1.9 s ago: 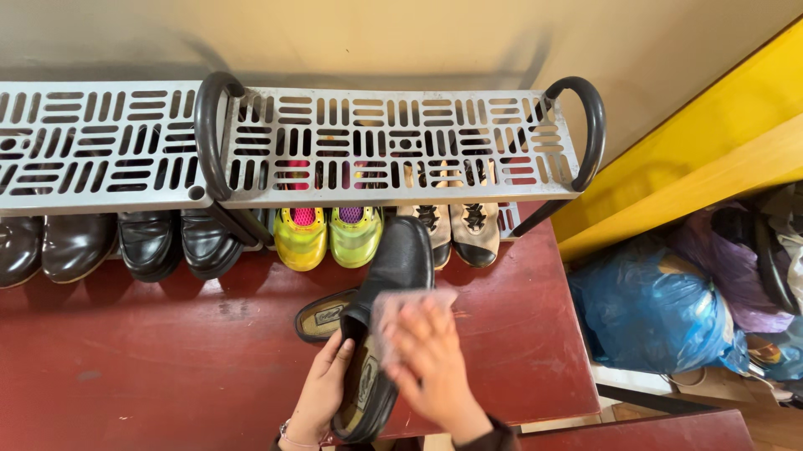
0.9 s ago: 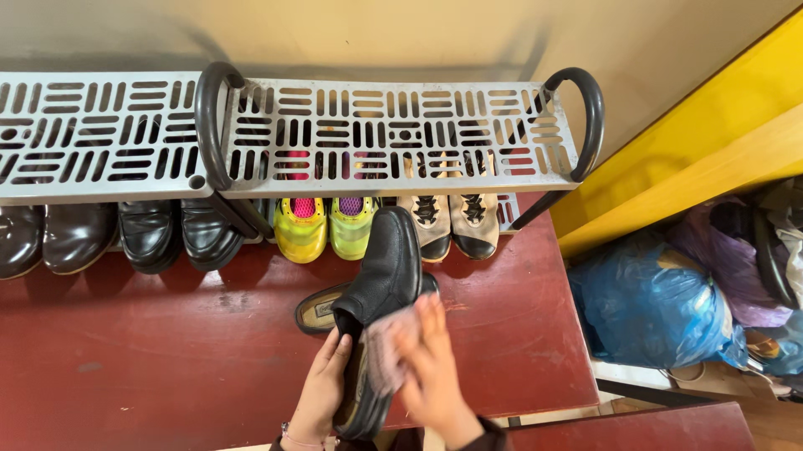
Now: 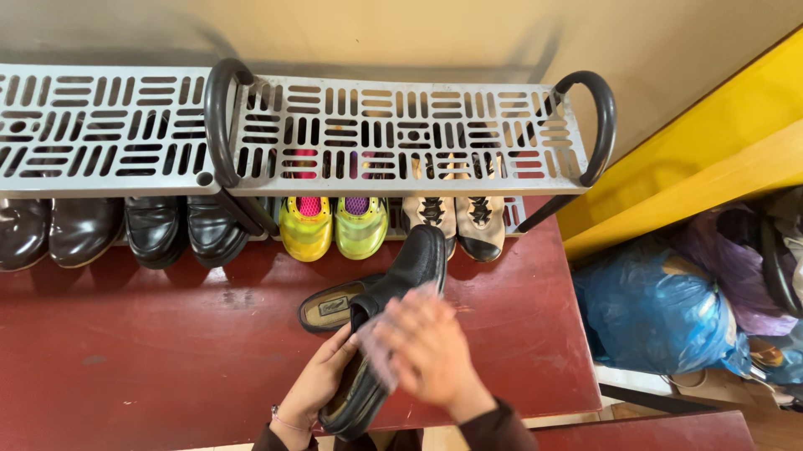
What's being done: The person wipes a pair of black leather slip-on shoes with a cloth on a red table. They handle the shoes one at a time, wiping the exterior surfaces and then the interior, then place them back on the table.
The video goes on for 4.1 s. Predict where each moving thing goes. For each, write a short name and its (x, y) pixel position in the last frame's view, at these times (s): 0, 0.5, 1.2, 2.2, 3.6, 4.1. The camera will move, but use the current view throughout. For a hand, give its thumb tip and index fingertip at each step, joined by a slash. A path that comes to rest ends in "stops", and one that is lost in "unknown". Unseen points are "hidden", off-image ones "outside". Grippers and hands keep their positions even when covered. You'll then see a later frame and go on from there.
black leather slip-on shoe: (386, 326) (392, 329) (397, 330) (409, 334) (391, 316) (395, 312)
pale pink cloth: (394, 331) (379, 364) (403, 335) (409, 342) (375, 356) (382, 353)
left hand: (354, 340)/(370, 321) (357, 341)/(372, 323) (366, 333)/(380, 318) (374, 338)/(390, 322) (354, 325)/(370, 309) (357, 323)/(371, 307)
right hand: (397, 358)/(381, 328) (378, 394)/(359, 361) (405, 365)/(392, 335) (403, 380)/(396, 350) (376, 389)/(358, 364) (364, 382)/(344, 375)

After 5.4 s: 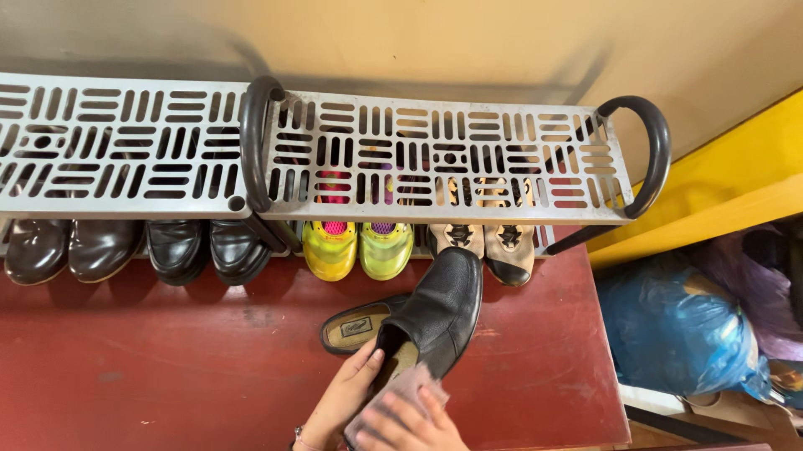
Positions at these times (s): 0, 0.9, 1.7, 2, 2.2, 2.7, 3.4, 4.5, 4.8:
pale pink cloth: (395, 406) (450, 335) (450, 297) (429, 322) (452, 290) (458, 288) (416, 336) (426, 315) (416, 323)
left hand: (380, 352)/(395, 335) (380, 358)/(388, 325) (373, 356)/(376, 320) (375, 357)/(380, 320) (377, 359)/(383, 323) stops
right hand: (391, 435)/(363, 416) (442, 357)/(441, 323) (455, 312)/(450, 281) (427, 347)/(411, 318) (443, 306)/(435, 280) (444, 301)/(436, 275) (410, 359)/(388, 339) (425, 332)/(408, 307) (410, 351)/(391, 325)

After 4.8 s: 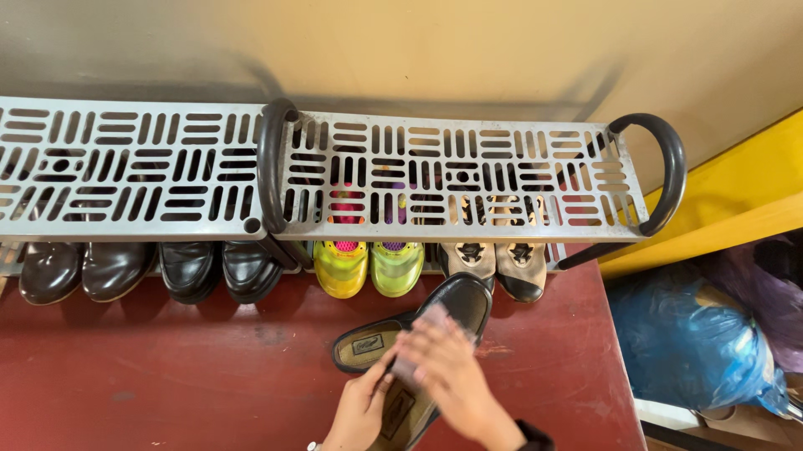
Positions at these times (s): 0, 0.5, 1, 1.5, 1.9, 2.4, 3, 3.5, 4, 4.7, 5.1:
pale pink cloth: (427, 341) (429, 341) (438, 331) (446, 321) (470, 303) (448, 330) (430, 319) (434, 308) (456, 298) (463, 285) (471, 280)
right hand: (421, 370)/(401, 344) (420, 367)/(399, 345) (423, 359)/(411, 334) (435, 346)/(424, 320) (443, 322)/(441, 294) (432, 357)/(427, 320) (403, 355)/(388, 325) (422, 334)/(406, 298) (443, 322)/(420, 292) (450, 307)/(460, 272) (461, 298)/(472, 263)

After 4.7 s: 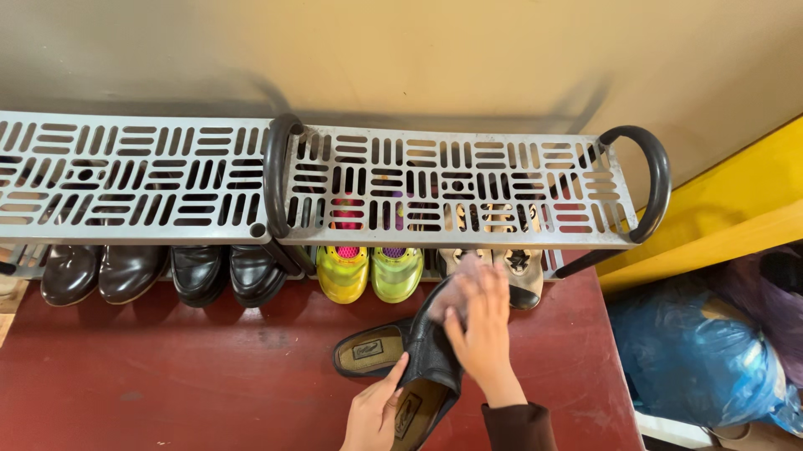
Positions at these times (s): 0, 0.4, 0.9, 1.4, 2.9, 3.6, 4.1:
black leather slip-on shoe: (432, 363) (426, 358) (424, 358) (425, 360) (414, 352) (418, 357) (418, 349)
pale pink cloth: (462, 289) (469, 285) (450, 295) (451, 298) (448, 323) (439, 331) (443, 353)
left hand: (398, 391)/(402, 354) (390, 387)/(394, 352) (388, 387)/(392, 351) (390, 387)/(394, 354) (378, 385)/(378, 352) (386, 386)/(390, 354) (379, 370)/(382, 340)
right hand: (449, 311)/(459, 277) (460, 303)/(470, 268) (439, 313)/(452, 279) (436, 325)/(440, 290) (433, 353)/(447, 312) (408, 365)/(427, 320) (434, 389)/(431, 356)

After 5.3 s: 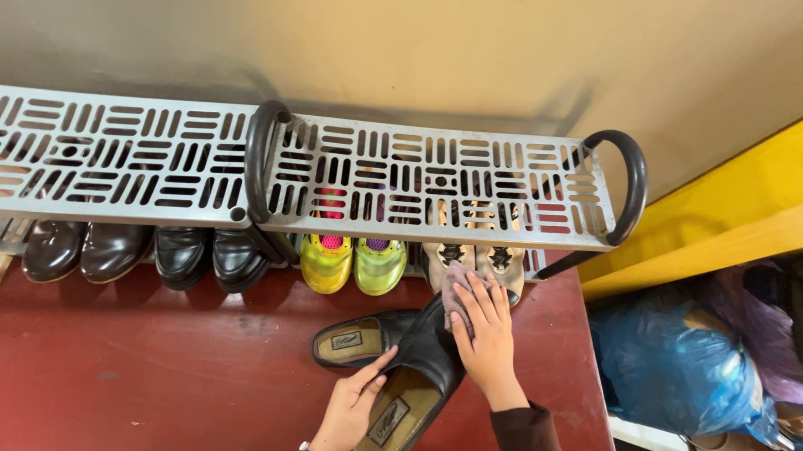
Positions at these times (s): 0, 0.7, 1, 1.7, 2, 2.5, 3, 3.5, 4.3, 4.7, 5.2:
black leather slip-on shoe: (420, 366) (411, 351) (411, 353) (421, 380) (413, 372) (402, 357) (394, 351) (396, 352) (405, 352) (405, 352) (398, 350)
pale pink cloth: (462, 294) (436, 341) (449, 320) (424, 373) (414, 344) (430, 339) (430, 335) (420, 340) (368, 360) (414, 340) (433, 328)
left hand: (383, 379)/(393, 349) (372, 360)/(381, 335) (377, 359)/(388, 341) (370, 365)/(381, 331) (392, 404)/(376, 366) (366, 390)/(360, 367) (355, 374)/(345, 366) (345, 367)/(346, 370) (346, 372)/(351, 351) (345, 380)/(345, 373) (350, 384)/(336, 372)
right hand: (456, 314)/(454, 289) (443, 366)/(432, 340) (444, 358)/(439, 326) (390, 415)/(414, 381) (391, 374)/(413, 349) (433, 362)/(427, 333) (430, 353)/(428, 326) (418, 364)/(418, 334) (360, 402)/(356, 371) (401, 381)/(398, 351) (413, 366)/(410, 339)

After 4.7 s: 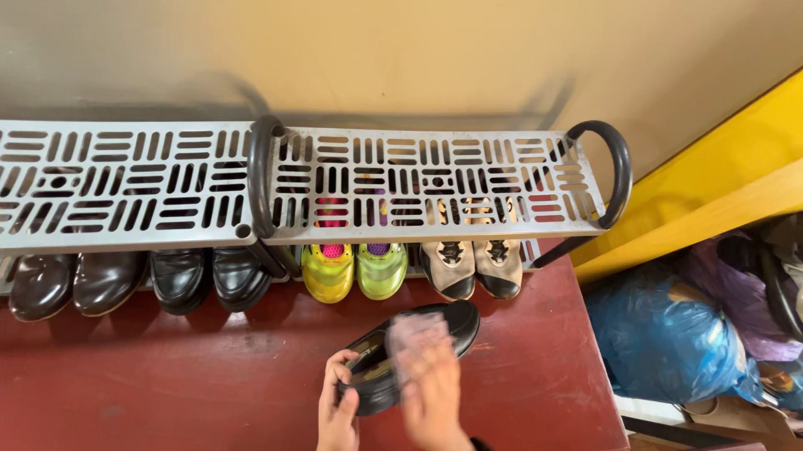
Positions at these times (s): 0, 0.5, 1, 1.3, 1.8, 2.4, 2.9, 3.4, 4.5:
black leather slip-on shoe: (406, 356) (400, 355) (401, 348) (405, 348) (404, 353) (397, 350) (388, 360) (389, 360) (393, 353)
pale pink cloth: (415, 343) (432, 330) (423, 327) (381, 348) (385, 353) (436, 326) (441, 328) (447, 311) (467, 310)
left hand: (349, 391)/(348, 384) (355, 395)/(338, 385) (344, 380)/(342, 375) (334, 369)/(338, 372) (331, 370)/(342, 376) (355, 386)/(339, 379) (348, 397)/(326, 392) (351, 401)/(326, 395) (335, 399)/(315, 395)
right hand: (406, 385)/(401, 357) (417, 370)/(412, 343) (416, 360)/(410, 330) (384, 390)/(380, 356) (389, 393)/(381, 362) (435, 352)/(431, 325) (440, 353)/(444, 321) (452, 327)/(449, 306) (467, 347)/(470, 309)

